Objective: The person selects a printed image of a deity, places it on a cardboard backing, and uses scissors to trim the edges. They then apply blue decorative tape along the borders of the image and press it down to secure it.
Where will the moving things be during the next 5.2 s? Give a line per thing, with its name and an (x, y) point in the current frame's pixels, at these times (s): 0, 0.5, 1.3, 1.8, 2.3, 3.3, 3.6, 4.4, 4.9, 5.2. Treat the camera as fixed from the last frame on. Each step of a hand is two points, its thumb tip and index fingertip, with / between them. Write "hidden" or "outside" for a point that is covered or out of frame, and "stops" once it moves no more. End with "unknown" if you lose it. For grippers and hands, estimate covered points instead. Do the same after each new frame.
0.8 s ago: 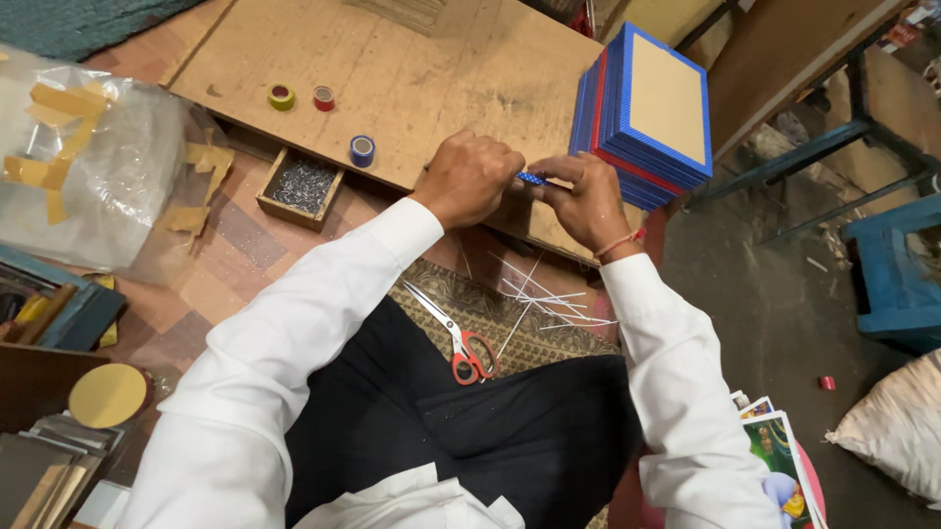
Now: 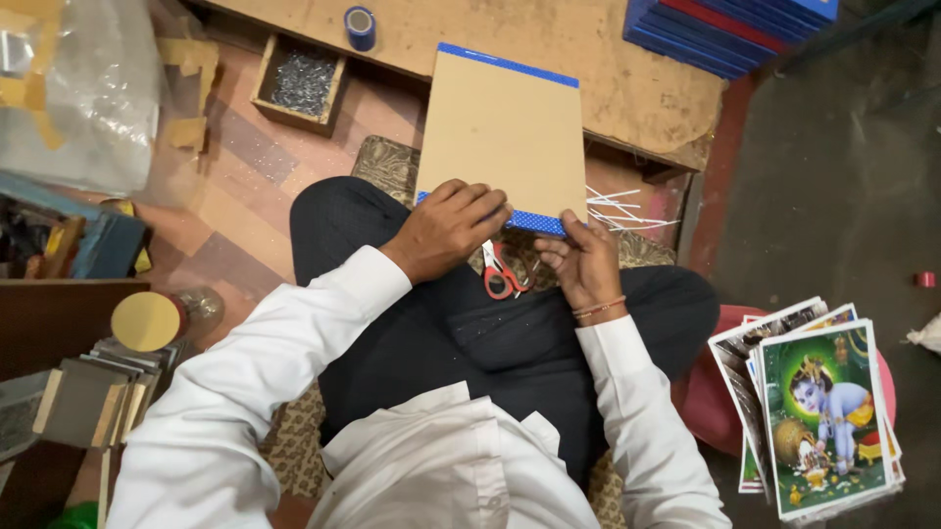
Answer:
deity picture board with blue taped edges: (503, 140) (509, 137) (551, 217) (598, 187) (538, 219) (546, 205) (546, 202) (539, 219) (621, 86) (533, 132)
left hand: (488, 228)/(506, 207) (503, 220)/(520, 199) (579, 115)/(562, 101) (506, 170)/(511, 162) (454, 201)/(471, 207) (460, 222)/(476, 201) (455, 213)/(476, 196) (435, 197)/(460, 191) (409, 178)/(397, 124) (439, 231)/(467, 216)
right hand: (570, 214)/(559, 211) (577, 202)/(561, 203) (640, 238)/(620, 232) (690, 226)/(665, 206) (654, 234)/(611, 208) (620, 251)/(652, 204) (644, 242)/(658, 203) (663, 242)/(671, 202) (640, 222)/(639, 213) (585, 211)/(573, 199)

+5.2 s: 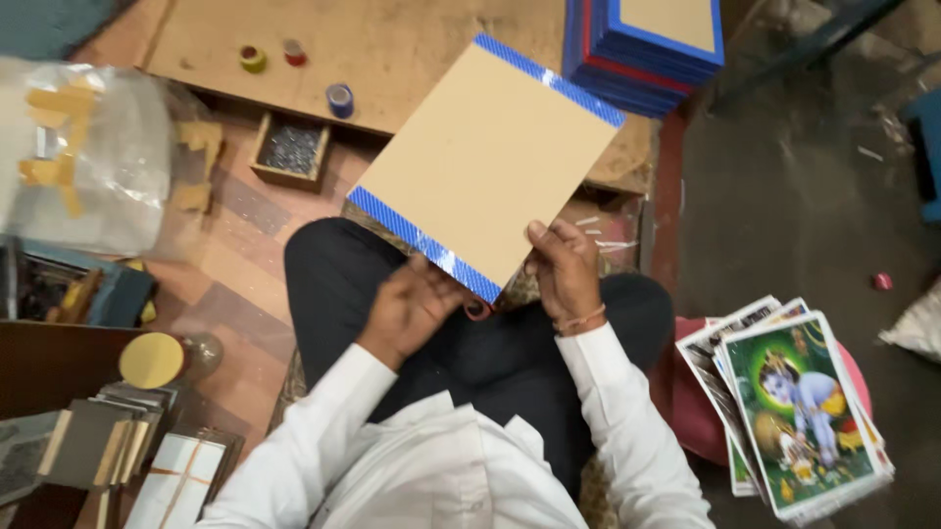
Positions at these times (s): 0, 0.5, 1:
deity picture board with blue taped edges: (485, 166) (453, 173) (450, 168)
left hand: (413, 254)/(437, 242) (443, 260)/(454, 247) (434, 260)/(448, 244)
right hand: (536, 226)/(526, 219) (518, 224)/(506, 231) (501, 248)/(495, 242)

